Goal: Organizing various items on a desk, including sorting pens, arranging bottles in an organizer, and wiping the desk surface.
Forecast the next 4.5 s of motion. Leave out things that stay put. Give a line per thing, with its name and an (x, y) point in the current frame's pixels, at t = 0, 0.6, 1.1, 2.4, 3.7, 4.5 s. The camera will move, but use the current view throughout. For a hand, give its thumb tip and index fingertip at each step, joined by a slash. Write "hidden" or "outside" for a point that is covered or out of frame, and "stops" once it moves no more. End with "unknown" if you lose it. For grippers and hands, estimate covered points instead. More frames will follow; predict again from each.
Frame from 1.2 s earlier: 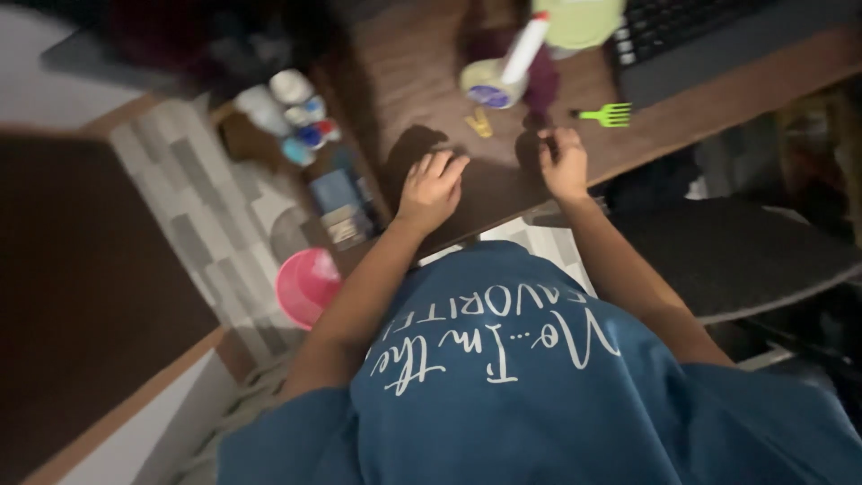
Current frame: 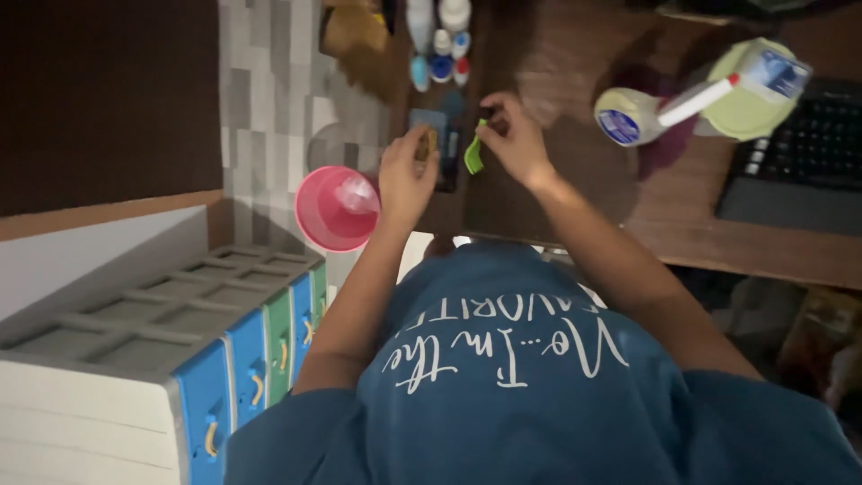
yellow clothespin: (424, 145) (406, 142) (420, 145) hidden hidden hidden
small green plastic fork: (474, 151) (445, 151) hidden hidden (446, 138) (446, 138)
round light-green container with small blue-labeled box on top: (752, 89) (752, 89) (752, 89) (752, 89) (727, 115) (543, 155)
left hand: (434, 154)/(426, 128) (416, 156)/(409, 125) (428, 158)/(424, 131) (462, 152)/(464, 138) (707, 159)/(669, 87) (525, 194)/(506, 144)
right hand: (480, 131)/(486, 103) (455, 131)/(455, 110) (445, 131)/(441, 112) (492, 162)/(491, 150) (742, 125)/(791, 88) (553, 167)/(570, 128)

